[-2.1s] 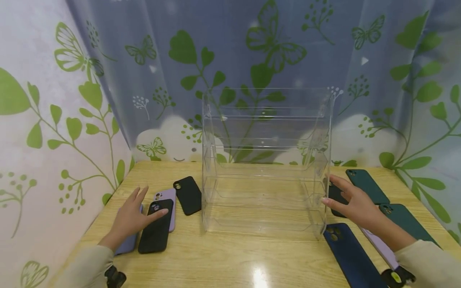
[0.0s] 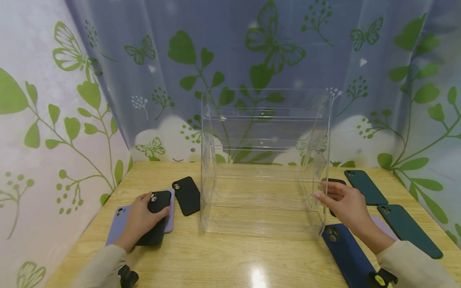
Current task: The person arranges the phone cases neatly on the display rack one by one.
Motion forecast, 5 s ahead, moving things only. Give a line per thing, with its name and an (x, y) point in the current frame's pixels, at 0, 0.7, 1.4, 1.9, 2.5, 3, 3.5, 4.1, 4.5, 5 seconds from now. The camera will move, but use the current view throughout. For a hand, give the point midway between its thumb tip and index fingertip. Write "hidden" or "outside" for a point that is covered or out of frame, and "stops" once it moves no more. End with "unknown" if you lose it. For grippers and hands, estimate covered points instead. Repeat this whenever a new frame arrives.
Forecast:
black phone case: (154, 218) (154, 175) (186, 117) (234, 84) (280, 70) (286, 80) (286, 86) (291, 83) stops
left hand: (164, 196) (163, 154) (193, 94) (237, 61) (276, 51) (282, 65) (285, 73) (290, 83) (286, 96) (284, 99)

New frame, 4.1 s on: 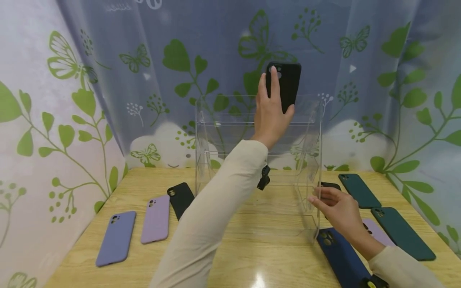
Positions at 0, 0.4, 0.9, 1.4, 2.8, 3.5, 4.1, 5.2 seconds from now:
left hand: (281, 88) (278, 101) (277, 104) (279, 110) (255, 105) (191, 120) (139, 157) (125, 221)

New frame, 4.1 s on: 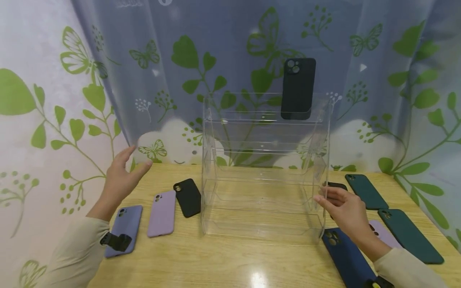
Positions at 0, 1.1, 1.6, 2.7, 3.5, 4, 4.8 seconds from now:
periwinkle blue phone case: (125, 230) (125, 230) (129, 230) (133, 228) (142, 194) (158, 157) (198, 115)
left hand: (147, 153) (132, 215) (135, 217) (140, 210) (145, 179) (164, 145) (202, 104)

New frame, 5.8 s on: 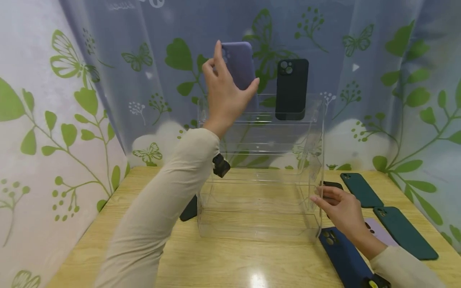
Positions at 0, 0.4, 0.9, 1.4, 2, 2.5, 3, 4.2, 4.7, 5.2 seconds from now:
periwinkle blue phone case: (239, 77) (243, 81) (244, 89) (247, 89) (247, 89) (249, 89) stops
left hand: (239, 64) (244, 71) (244, 81) (249, 81) (249, 94) (251, 96) (253, 96) (181, 108) (154, 143) (151, 179)

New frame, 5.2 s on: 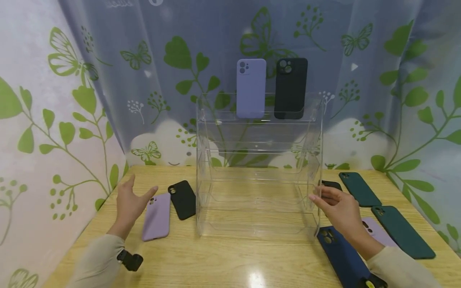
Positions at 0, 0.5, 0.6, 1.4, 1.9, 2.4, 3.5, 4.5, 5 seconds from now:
lilac pink phone case: (157, 217) (157, 217) (157, 217) (157, 212) (153, 188) (156, 160) (193, 101) (209, 71) (214, 73)
left hand: (149, 178) (160, 198) (163, 198) (164, 194) (160, 169) (160, 142) (195, 84) (207, 58) (214, 61)

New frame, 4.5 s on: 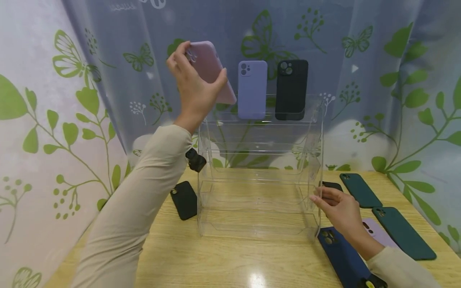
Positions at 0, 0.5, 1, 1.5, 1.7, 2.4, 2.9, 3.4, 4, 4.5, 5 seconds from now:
lilac pink phone case: (211, 73) (215, 75) (217, 85) (217, 89) stops
left hand: (209, 60) (216, 63) (220, 72) (221, 75) (222, 75) (226, 87) (220, 84) (203, 87) (179, 114) (178, 155) (186, 179)

